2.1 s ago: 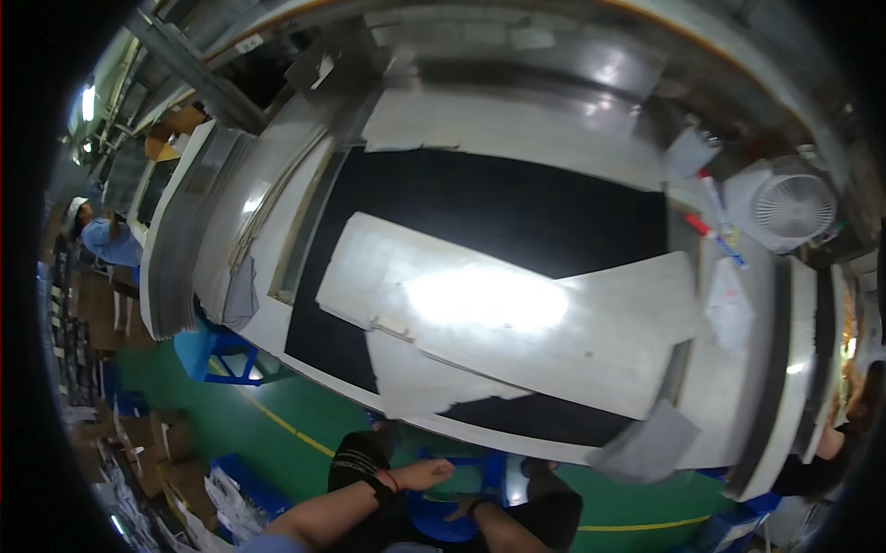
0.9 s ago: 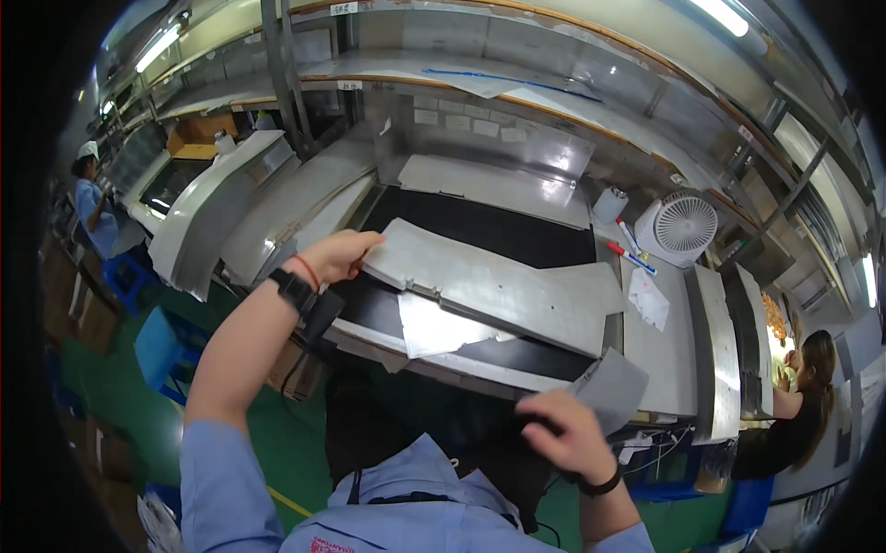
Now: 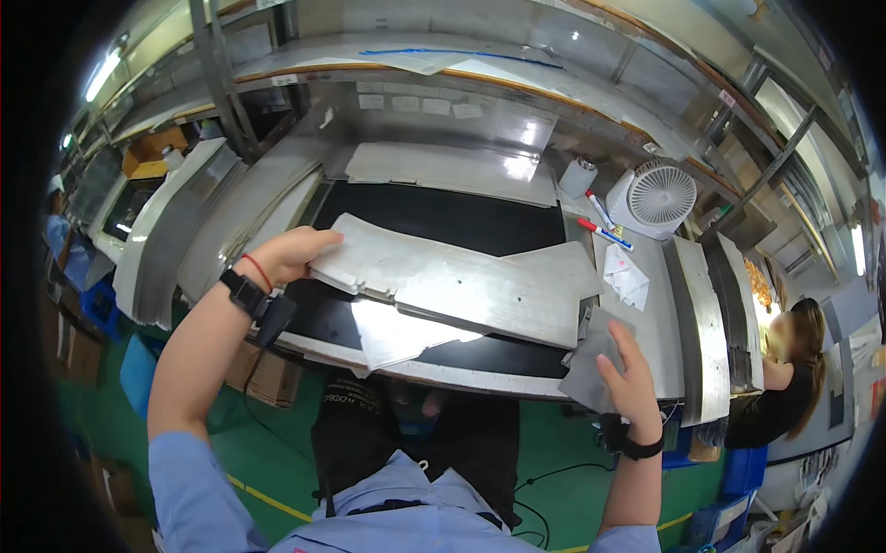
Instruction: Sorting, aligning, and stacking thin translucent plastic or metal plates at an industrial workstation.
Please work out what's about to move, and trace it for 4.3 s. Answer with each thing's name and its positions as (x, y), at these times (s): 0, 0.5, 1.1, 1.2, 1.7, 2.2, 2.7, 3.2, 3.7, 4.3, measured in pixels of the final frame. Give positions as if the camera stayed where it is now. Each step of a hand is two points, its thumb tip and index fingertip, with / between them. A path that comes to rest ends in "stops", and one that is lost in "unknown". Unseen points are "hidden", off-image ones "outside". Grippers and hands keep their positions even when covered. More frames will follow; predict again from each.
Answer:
stack of translucent plastic sheets: (454, 286) (449, 331) (450, 332) (453, 327) (455, 293) (436, 291) (402, 302) (426, 314) (478, 311) (466, 324)
stack of translucent plastic sheets: (408, 335) (408, 335) (408, 335) (408, 335) (405, 346) (403, 237) (403, 237) (403, 237) hidden hidden
gray cloth: (595, 362) (606, 336) stops
left hand: (341, 235)/(343, 248) (343, 252)/(350, 250) (333, 263)/(340, 252) (331, 270)/(340, 264) (337, 245)/(349, 239) (310, 245)/(321, 231) (264, 299)/(255, 266) (269, 331)/(253, 292) (349, 287)/(349, 272) (338, 281)/(357, 259)
right hand: (599, 362)/(612, 325) (561, 350)/(587, 315) (547, 352)/(585, 309) (550, 350)/(586, 308) (424, 438)/(415, 384) (401, 410)/(394, 353) (516, 302)/(537, 282) (539, 303)/(545, 279) (575, 291)/(581, 282) (440, 327)/(442, 260)

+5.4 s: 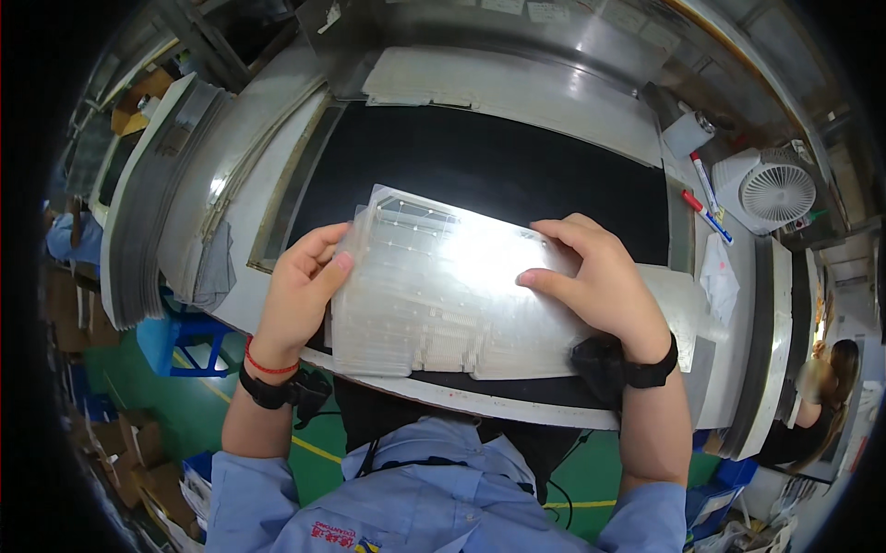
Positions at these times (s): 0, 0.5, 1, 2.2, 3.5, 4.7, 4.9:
left hand: (351, 264)/(358, 228) (343, 266)/(350, 227) (341, 271)/(346, 231) (343, 273)/(347, 227) (337, 267)/(340, 216) (336, 277)/(333, 216) (334, 277)/(332, 216)

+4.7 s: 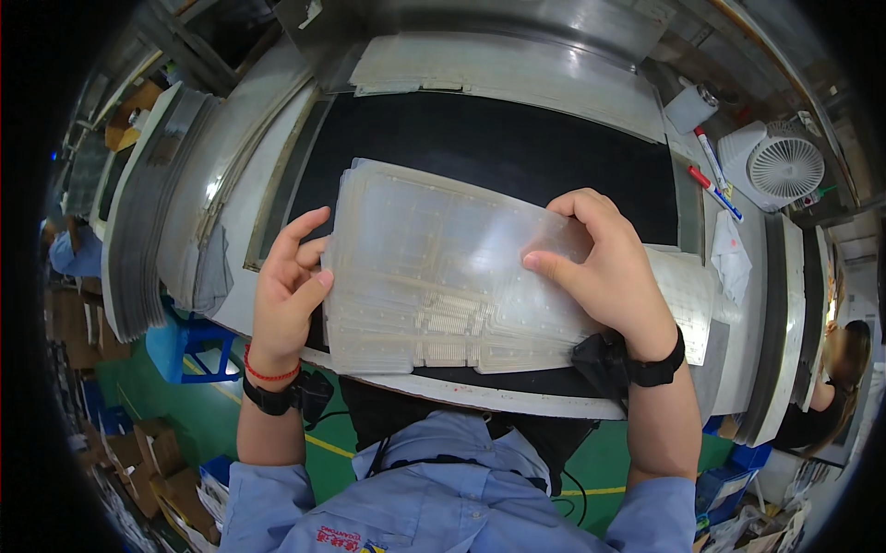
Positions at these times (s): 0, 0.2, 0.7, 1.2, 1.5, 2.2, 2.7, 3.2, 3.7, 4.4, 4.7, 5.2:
stack of translucent plastic sheets: (487, 271) (489, 270) (489, 271) (488, 269) (488, 269) (409, 243) (227, 165) stops
bunch of red-marked translucent sheets: hidden hidden hidden hidden hidden hidden hidden hidden (484, 296) (490, 282) (489, 273) (491, 268)
left hand: (330, 274)/(324, 211) (328, 274)/(323, 211) (324, 277)/(314, 213) (320, 263)/(326, 217) (321, 262)/(334, 233) (221, 269)/(226, 254) (149, 284)/(155, 277) (229, 247)/(229, 223) (330, 218)/(350, 198) (363, 211)/(392, 177) (352, 214)/(380, 178) (352, 211)/(375, 174)
right hand: (532, 258)/(553, 221) (532, 261)/(551, 224) (532, 261)/(547, 215) (535, 259)/(552, 221) (533, 257)/(550, 219) (576, 244)/(598, 192) (547, 244)/(553, 213) (517, 290)/(534, 249) (513, 290)/(542, 248) (543, 257)/(561, 228) (548, 249)/(566, 224) (548, 249)/(567, 201)

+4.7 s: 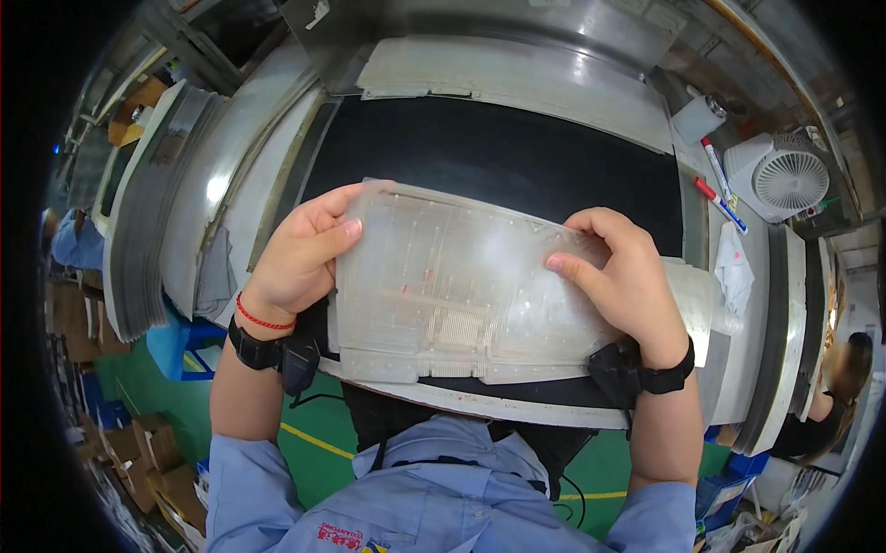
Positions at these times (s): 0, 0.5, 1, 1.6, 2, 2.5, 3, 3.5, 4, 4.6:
bunch of red-marked translucent sheets: (496, 283) (497, 278) (504, 275) (505, 265) (505, 255) (505, 250) (510, 249) (508, 245) (510, 239) (504, 243)
left hand: (359, 222)/(387, 185) (359, 219)/(382, 180) (354, 222)/(370, 178) (349, 223)/(371, 181) (341, 222)/(365, 176) (343, 220)/(364, 176) (340, 226)/(363, 172) (341, 214)/(363, 172) (346, 210)/(368, 176) (333, 213)/(357, 173)
right hand: (554, 261)/(573, 235) (554, 260)/(574, 212) (553, 264)/(583, 237) (560, 257)/(593, 233) (559, 252)/(594, 236) (561, 250)/(595, 234) (562, 249)/(595, 233) (567, 244)/(601, 231) (574, 240)/(606, 229) (560, 250)/(592, 230)

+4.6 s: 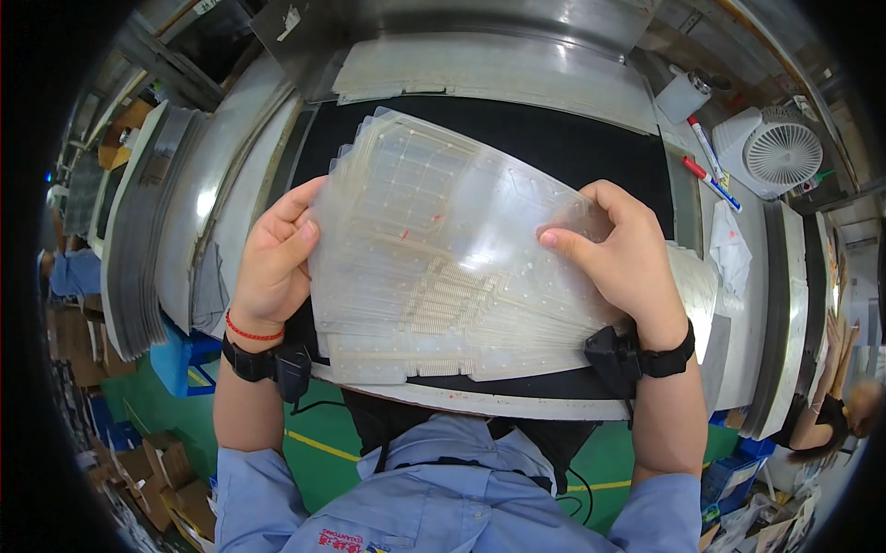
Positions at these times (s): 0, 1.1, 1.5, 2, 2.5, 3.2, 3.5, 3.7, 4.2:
bunch of red-marked translucent sheets: (485, 238) (485, 236) (487, 233) (493, 226) (495, 224) (483, 222) stops
left hand: (312, 221)/(335, 179) (322, 210)/(343, 174) (318, 202)/(344, 173) (333, 208)/(361, 200) (330, 210)/(358, 195) (347, 223)/(361, 196) (320, 218)/(342, 191) (314, 212)/(342, 186) (338, 206)/(358, 195)
right hand: (544, 241)/(577, 218) (545, 237)/(575, 216) (543, 239)/(572, 218) (550, 230)/(578, 212) (554, 227)/(585, 214) (553, 230)/(582, 211) (548, 233)/(579, 216) (550, 230)/(581, 216) (555, 224)/(586, 207)

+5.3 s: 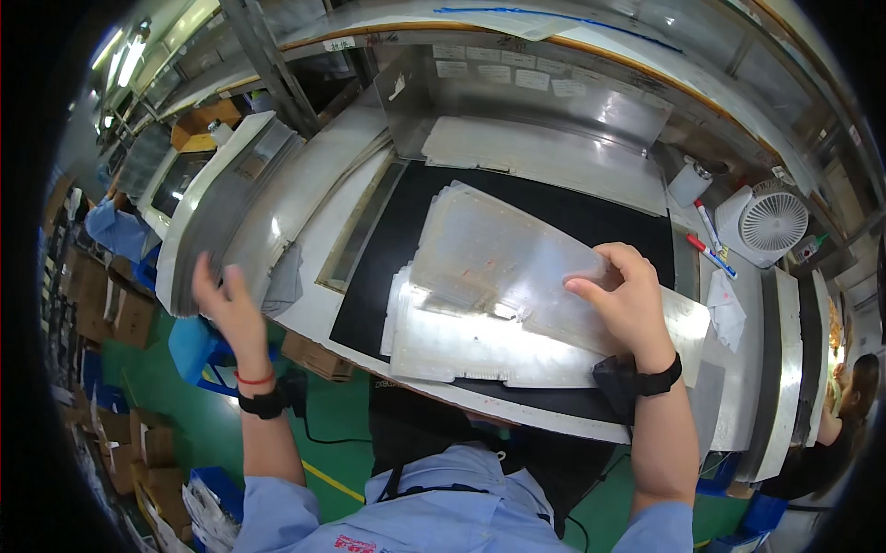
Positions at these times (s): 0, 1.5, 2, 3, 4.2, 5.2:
bunch of red-marked translucent sheets: (529, 268) (532, 212) (559, 200) stops
thin bunch of translucent sheets: hidden (517, 339) (540, 286) (537, 282) (545, 299) (535, 284)
left hand: (230, 265)/(203, 253) (402, 193)/(414, 189) (470, 220)/(492, 206) (457, 215)/(473, 209) (421, 184)/(432, 185) (457, 222)/(477, 209)
right hand: (571, 286)/(592, 260) (556, 326)/(578, 297) (585, 297)/(600, 268) (592, 283)/(609, 264) (585, 293)/(597, 276) (584, 288)/(597, 261)

